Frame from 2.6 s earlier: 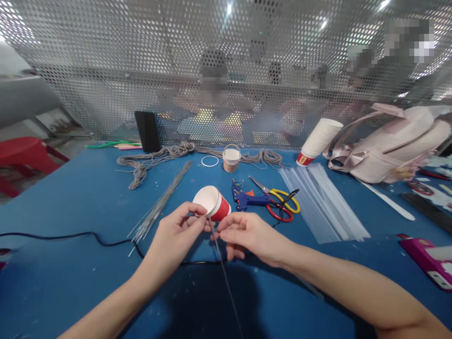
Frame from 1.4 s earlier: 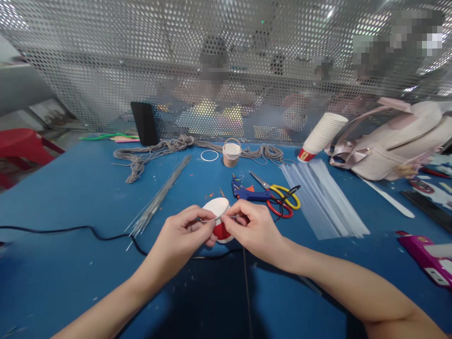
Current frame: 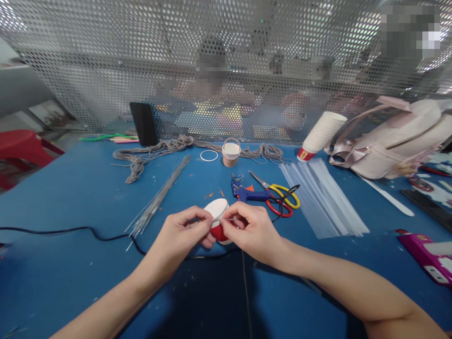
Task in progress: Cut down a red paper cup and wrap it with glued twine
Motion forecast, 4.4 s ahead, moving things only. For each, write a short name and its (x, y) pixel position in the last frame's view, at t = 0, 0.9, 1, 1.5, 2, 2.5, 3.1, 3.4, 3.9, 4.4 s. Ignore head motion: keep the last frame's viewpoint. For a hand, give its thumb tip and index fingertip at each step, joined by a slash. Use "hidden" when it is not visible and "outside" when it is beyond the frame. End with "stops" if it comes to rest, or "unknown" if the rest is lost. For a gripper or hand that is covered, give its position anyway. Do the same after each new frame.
cut-down red paper cup: (219, 220) (220, 222) (220, 223) (221, 227) stops
left hand: (217, 222)/(215, 226) (215, 219)/(216, 229) (214, 216)/(217, 228) (213, 226)/(219, 227) (216, 216)/(219, 229) (217, 223)/(217, 231) (209, 229)/(215, 229) (216, 220)/(218, 226) stops

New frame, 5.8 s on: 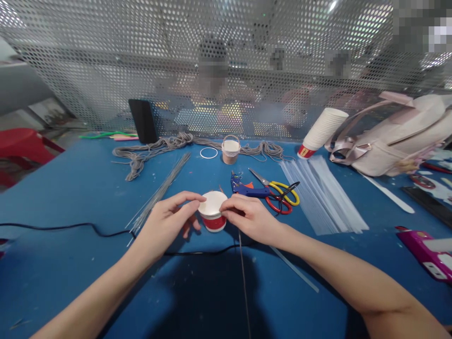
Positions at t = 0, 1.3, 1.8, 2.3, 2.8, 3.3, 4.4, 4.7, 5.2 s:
cut-down red paper cup: (213, 211) (212, 204) (211, 205) (216, 202) (219, 201) (214, 194) (217, 210) stops
gray twine strand: (243, 273) (242, 280) (232, 277) (233, 275) (223, 266) (217, 260) (221, 273) stops
blue hot glue gun: (245, 189) (245, 189) (245, 189) (245, 189) (245, 189) (239, 190) (254, 240) (254, 242) (254, 243)
left hand: (202, 201)/(206, 201) (210, 215)/(212, 219) (208, 213)/(208, 218) (209, 211)/(210, 215) (207, 199)/(205, 203) (201, 191)/(202, 196) (209, 215)/(208, 218) stops
right hand: (224, 212)/(218, 216) (217, 218)/(214, 209) (217, 223)/(221, 228) (216, 225)/(221, 233) (238, 210)/(233, 211) (254, 199)/(242, 189) (251, 250)/(252, 249) (249, 254)/(252, 253) (250, 253)/(254, 254)

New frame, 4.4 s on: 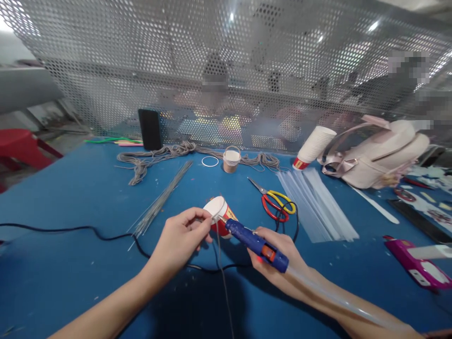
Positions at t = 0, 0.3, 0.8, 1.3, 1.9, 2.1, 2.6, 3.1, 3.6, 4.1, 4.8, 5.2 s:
cut-down red paper cup: (220, 215) (221, 215) (221, 216) (222, 217) (223, 219) (223, 221) (224, 222) (224, 224) (223, 225) (223, 226) (222, 220) (223, 215)
blue hot glue gun: (256, 243) (256, 246) (256, 246) (256, 248) (264, 236) (265, 238) (269, 231) (272, 230) (273, 230) (273, 223) (250, 217) (249, 201)
right hand: (253, 253)/(254, 252) (251, 257)/(253, 256) (252, 256)/(255, 257) (252, 257)/(257, 258) (259, 246)/(264, 251) (259, 246)/(266, 253) (261, 240)/(273, 251) (263, 237)/(277, 247) (264, 237)/(278, 248) (264, 234)/(277, 242) (262, 224)/(252, 213) (224, 242)/(216, 241)

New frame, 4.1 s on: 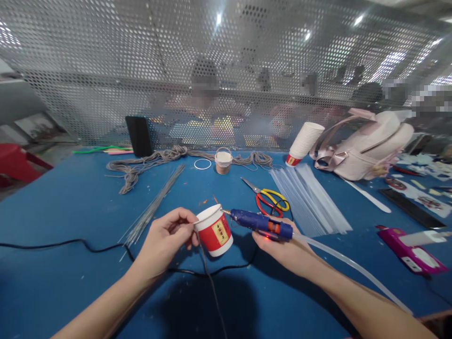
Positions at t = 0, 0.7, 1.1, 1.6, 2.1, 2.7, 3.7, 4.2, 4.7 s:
cut-down red paper cup: (214, 231) (213, 224) (214, 220) (214, 222) (219, 231) stops
gray twine strand: (211, 281) (211, 280) (215, 285) (223, 282) (230, 279) (230, 278) stops
blue hot glue gun: (261, 224) (243, 218) (235, 204) stops
left hand: (196, 226)/(196, 226) (198, 220)/(197, 223) (204, 224)/(202, 227) (207, 227)/(205, 228) (210, 228)/(206, 232) (209, 229)/(206, 232) (212, 230)/(214, 228) (210, 229)/(210, 231) (210, 228)/(209, 233)
right hand: (255, 235)/(268, 242) (256, 224)/(246, 214) (214, 247)/(207, 246) (221, 237)/(213, 241) (228, 223)/(222, 226) (230, 217)/(225, 222) (230, 216)/(225, 222) (228, 217)/(227, 224) (228, 217)/(228, 224)

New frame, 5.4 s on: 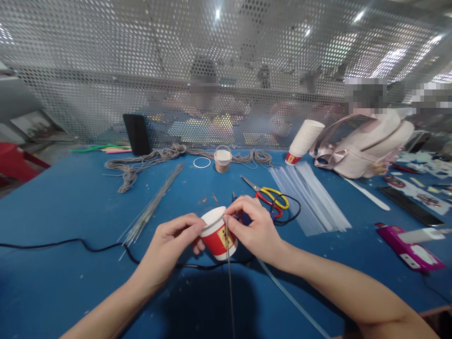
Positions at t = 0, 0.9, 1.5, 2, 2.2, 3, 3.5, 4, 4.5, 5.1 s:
cut-down red paper cup: (219, 234) (217, 236) (215, 233) (213, 215) (212, 209) (213, 211) (212, 211) (211, 210) (207, 213) (206, 209)
gray twine strand: (230, 273) (229, 280) (229, 281) (230, 276) (230, 274) (231, 272) (229, 266) (227, 251) (223, 249) (221, 251)
left hand: (203, 225)/(207, 236) (197, 221)/(207, 241) (193, 212)/(208, 226) (178, 198)/(172, 228) (186, 207)/(182, 223) (189, 223)/(201, 221) (192, 214)/(192, 222) (181, 212)/(189, 212) (187, 199)/(181, 212) (210, 220)/(213, 221)
right hand: (227, 215)/(227, 222) (229, 224)/(229, 226) (230, 226)/(232, 226) (230, 216)/(230, 216) (230, 215)/(230, 217) (231, 215)/(230, 216) (228, 215)/(228, 218) (227, 215)/(227, 218) (223, 219)/(224, 222) (219, 218)/(220, 223)

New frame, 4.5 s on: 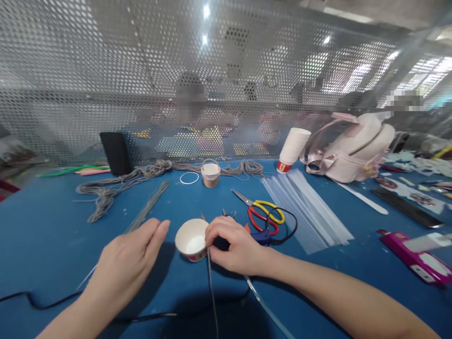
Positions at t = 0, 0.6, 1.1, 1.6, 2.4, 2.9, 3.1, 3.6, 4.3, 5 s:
cut-down red paper cup: (192, 240) (190, 236) (187, 235) (187, 248) (184, 259) (185, 258) (184, 255) (188, 245) (196, 256) (198, 261)
gray twine strand: (212, 288) (209, 290) (207, 291) (198, 290) (192, 286) (194, 287) (193, 294) (194, 314) (205, 321) (211, 321)
small twine-wrapped cup basket: (210, 174) (210, 174) (210, 174) (210, 175) (191, 191) (195, 188) (199, 188) (203, 189) stops
left hand: (167, 226)/(160, 243) (195, 250)/(200, 248) unknown
right hand: (211, 245)/(212, 250) (207, 246)/(208, 252) (207, 244)/(203, 253) (213, 180)/(210, 176) (201, 196)/(202, 188) (205, 195)/(203, 190) (209, 195)/(202, 194) (212, 199)/(202, 198) (198, 258)/(193, 259) (204, 244)/(205, 249)

